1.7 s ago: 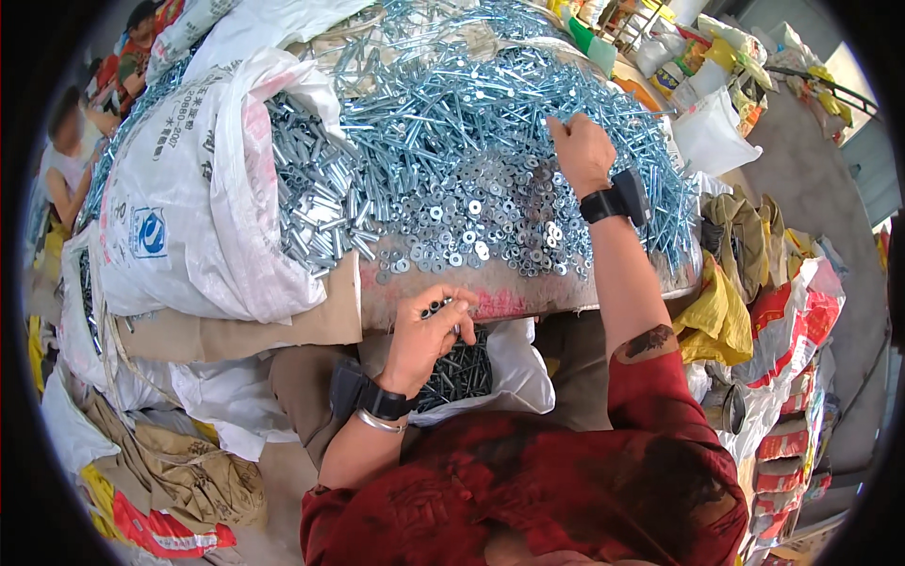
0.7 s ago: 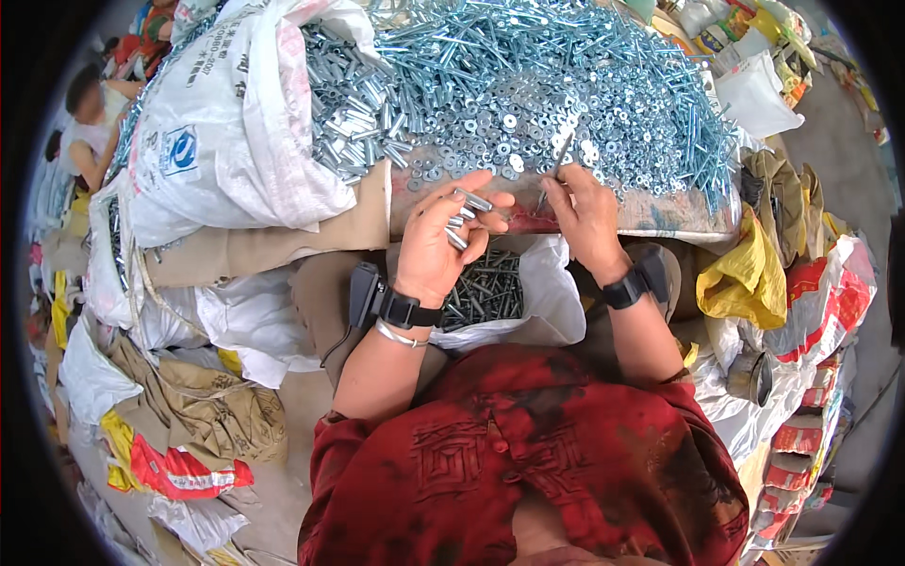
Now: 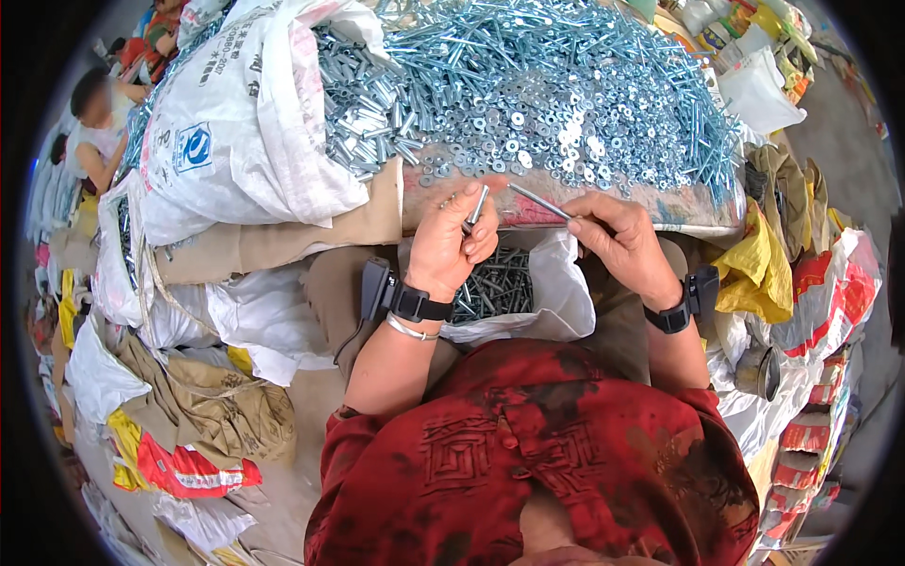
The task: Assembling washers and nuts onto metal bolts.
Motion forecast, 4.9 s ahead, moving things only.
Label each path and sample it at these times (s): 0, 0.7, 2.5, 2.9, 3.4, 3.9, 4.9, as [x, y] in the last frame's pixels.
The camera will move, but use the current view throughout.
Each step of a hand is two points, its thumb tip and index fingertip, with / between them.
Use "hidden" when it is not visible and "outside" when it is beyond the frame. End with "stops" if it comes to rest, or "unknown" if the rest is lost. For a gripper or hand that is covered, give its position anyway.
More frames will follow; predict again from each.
handful of short metal sleeves: [474, 214] [493, 229] [526, 254] hidden hidden hidden [518, 244]
long silver bolt: [540, 202] [548, 260] [551, 218] [575, 240] [579, 234] [574, 246] [545, 198]
flat metal washer: hidden hidden [582, 180] [606, 220] [608, 222] [582, 225] [532, 231]
left hand: [470, 184]/[505, 182] [527, 233]/[534, 240] [542, 257]/[526, 258] [546, 269]/[533, 261] [540, 259]/[531, 253] [531, 255]/[529, 249] [539, 244]/[534, 244]
right hand: [570, 229]/[565, 218] [578, 268]/[575, 259] [593, 181]/[594, 181] [611, 207]/[605, 215] [618, 217]/[607, 219] [622, 235]/[611, 237] [595, 171]/[600, 167]

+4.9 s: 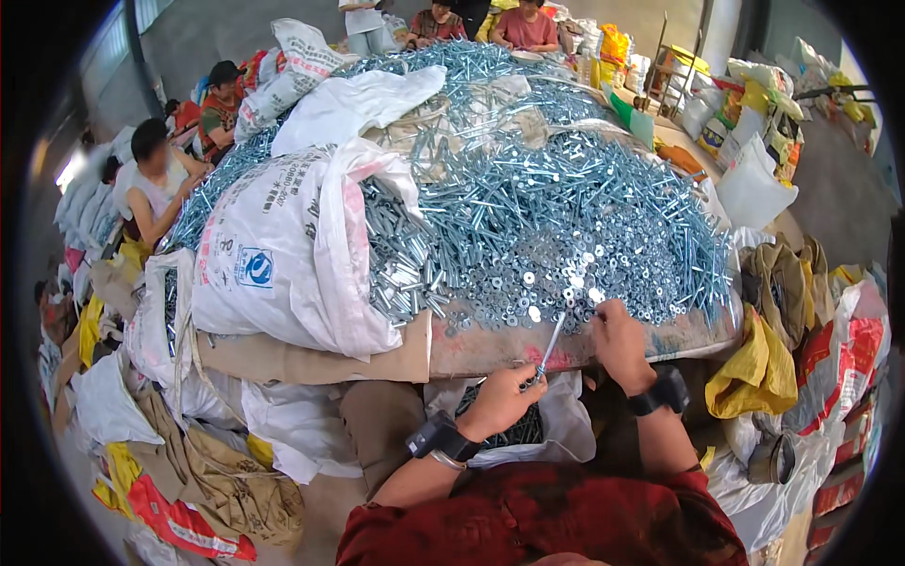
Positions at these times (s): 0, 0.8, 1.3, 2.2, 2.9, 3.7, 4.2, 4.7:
handful of short metal sleeves: [527, 383] [522, 382] [518, 381] [510, 374] [527, 390] [501, 360] stops
long silver bolt: [552, 344] [561, 364] [556, 336] [559, 333] [573, 352] hidden hidden hidden
small metal nut: [598, 313] [584, 344] [537, 359] [539, 356] [553, 371] hidden hidden hidden
left hand: [545, 383]/[542, 383] [545, 387]/[535, 381] [541, 373]/[530, 367] [538, 373]/[527, 375] [547, 387]/[535, 381] [523, 358]/[529, 357] [525, 355]/[532, 355] [514, 355]/[525, 349]
right hand: [596, 315]/[600, 310] [584, 340]/[579, 341] [536, 351]/[525, 341] [577, 337]/[550, 334] [555, 346]/[566, 362] [558, 233]/[560, 244] [518, 211]/[528, 213] [561, 243]/[565, 240]

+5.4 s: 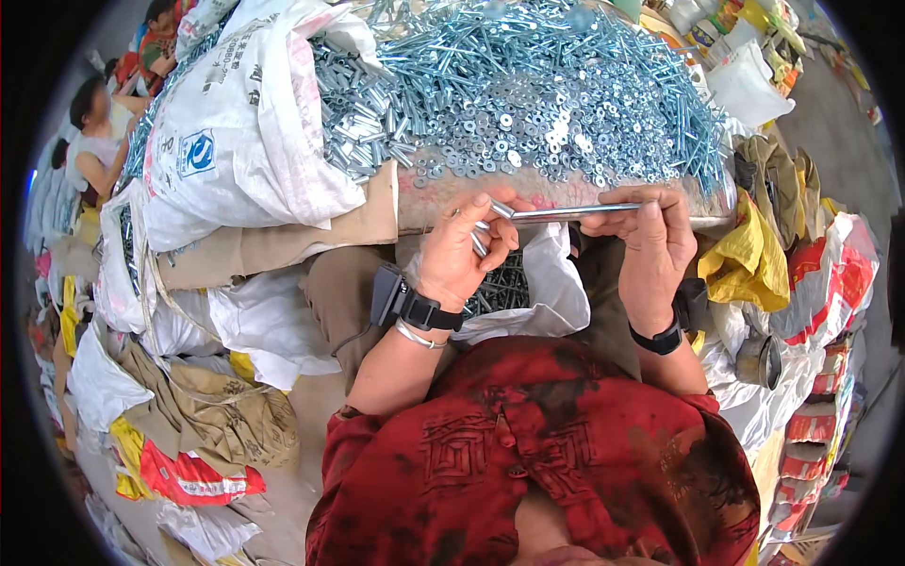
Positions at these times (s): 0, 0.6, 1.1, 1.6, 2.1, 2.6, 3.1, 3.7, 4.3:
long silver bolt: [577, 211] [603, 183] [577, 209] [496, 206] [507, 185] [512, 192] [509, 195] [495, 189] [528, 202]
left hand: [478, 197]/[508, 193] [477, 194]/[496, 170] [513, 224]/[533, 217] [510, 212]/[513, 232] [527, 228]/[526, 236] [533, 232]/[529, 239] [529, 228]/[525, 236] [518, 221]/[515, 226] [517, 243]/[507, 235]
right hand: [655, 202]/[636, 199] [680, 184]/[659, 185] [637, 178]/[621, 188] [516, 249]/[526, 254] [580, 175]/[572, 168] [557, 186]/[554, 177] [556, 196]/[559, 191] [550, 186]/[550, 181] [569, 183]/[573, 189]

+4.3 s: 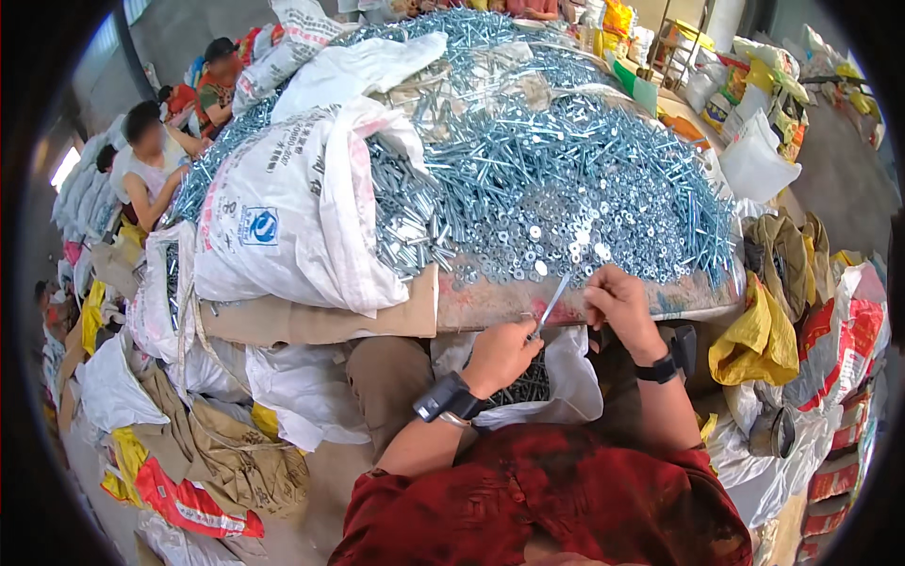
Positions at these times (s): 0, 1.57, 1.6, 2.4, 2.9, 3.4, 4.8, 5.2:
long silver bolt: [552, 306] [576, 330] [577, 330] [554, 298] [576, 325] [580, 326] [567, 298] [576, 304]
small metal nut: hidden hidden hidden hidden [603, 298] [609, 304] [547, 314] [552, 322]
left hand: [541, 342]/[532, 335] [553, 348]/[543, 344] [554, 349]/[544, 345] [552, 340]/[549, 341] [561, 355]/[550, 349] [558, 353]/[545, 345] [548, 331]/[532, 330] [547, 336]/[534, 332]
right hand: [588, 289]/[591, 295] [609, 309]/[586, 306] [611, 308]/[580, 304] [631, 264]/[635, 263] [601, 302]/[603, 292] [609, 303]/[611, 300] [580, 274]/[559, 278] [564, 290]/[557, 307]

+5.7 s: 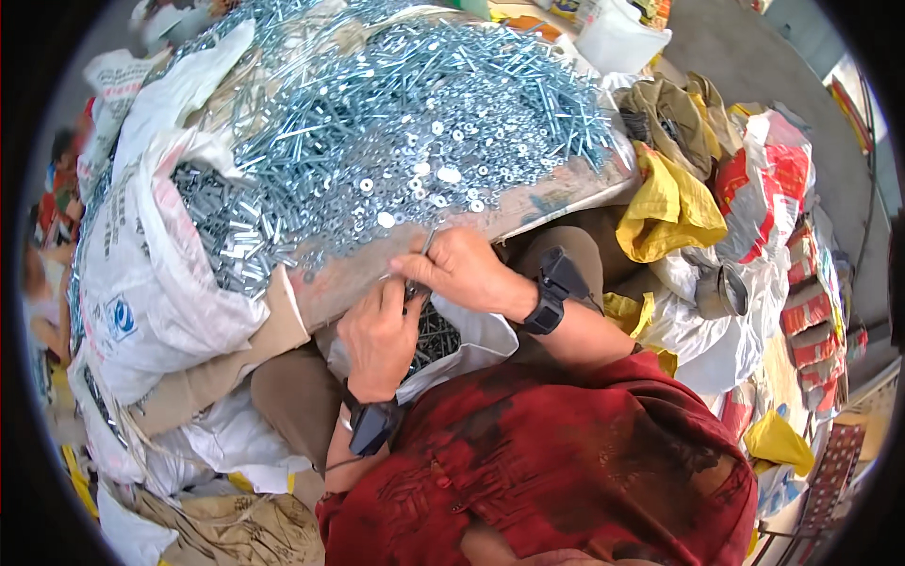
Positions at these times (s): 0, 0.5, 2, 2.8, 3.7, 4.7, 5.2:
handful of short metal sleeves: hidden hidden [342, 308] [404, 300] [416, 303] hidden hidden
long silver bolt: hidden hidden [365, 271] [377, 260] [391, 259] [450, 278] [447, 259]
flat metal washer: hidden hidden hidden [446, 218] [445, 224] [471, 249] [440, 287]
left hand: [422, 294]/[403, 300] [396, 328]/[396, 319] [325, 270]/[346, 266] [396, 271]/[407, 284] [413, 278]/[420, 287] [439, 314]/[425, 310] [449, 307]/[437, 307]
right hand: [400, 263]/[433, 271] [511, 191]/[512, 189] [417, 267]/[409, 274] [473, 202]/[457, 201] [451, 223]/[447, 217] [470, 241]/[471, 247] [507, 184]/[504, 184]

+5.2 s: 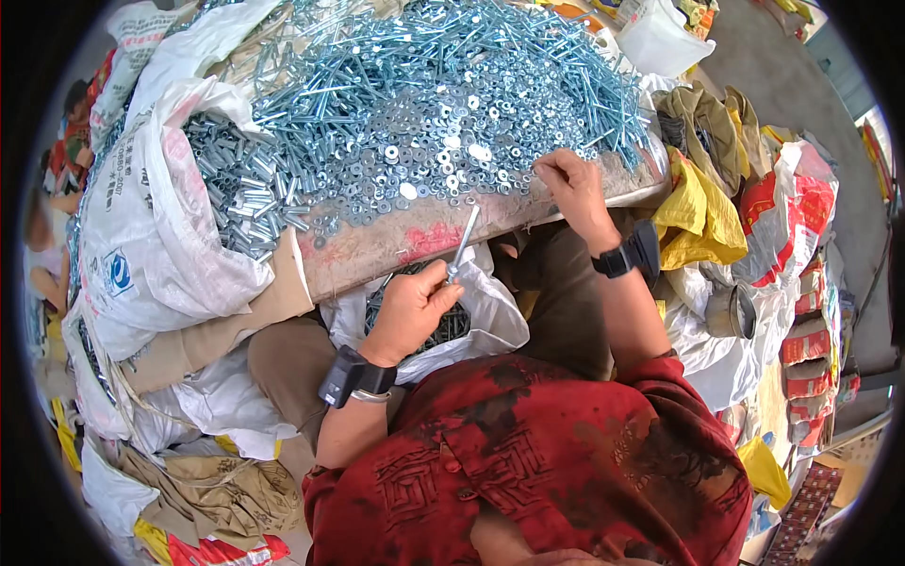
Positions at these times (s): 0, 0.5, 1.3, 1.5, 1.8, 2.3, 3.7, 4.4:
handful of short metal sleeves: hidden hidden hidden hidden hidden hidden [377, 286] [379, 250]
long silver bolt: [464, 242] [459, 234] [465, 239] [458, 229] [467, 228] [424, 219] hidden hidden
long silver bolt: hidden hidden hidden hidden hidden hidden [638, 146] [570, 182]
flat metal washer: [452, 270] [449, 263] [454, 267] [435, 264] [425, 260] [407, 252] hidden hidden
small metal nut: hidden [509, 165] [481, 205] [437, 260] [426, 255] [408, 248] hidden hidden
left hand: [460, 292]/[448, 291] [451, 284]/[444, 288] [452, 284]/[442, 280] [440, 275]/[428, 275] [446, 274]/[439, 268] [416, 262]/[404, 267] [368, 251]/[381, 240] [364, 246]/[382, 215]
right hand: [533, 172]/[530, 171] [513, 171]/[519, 166] [487, 208]/[489, 196] [441, 260]/[431, 248] [412, 255]/[397, 242] [442, 208]/[409, 219] [635, 152]/[641, 156] [598, 161]/[596, 166]

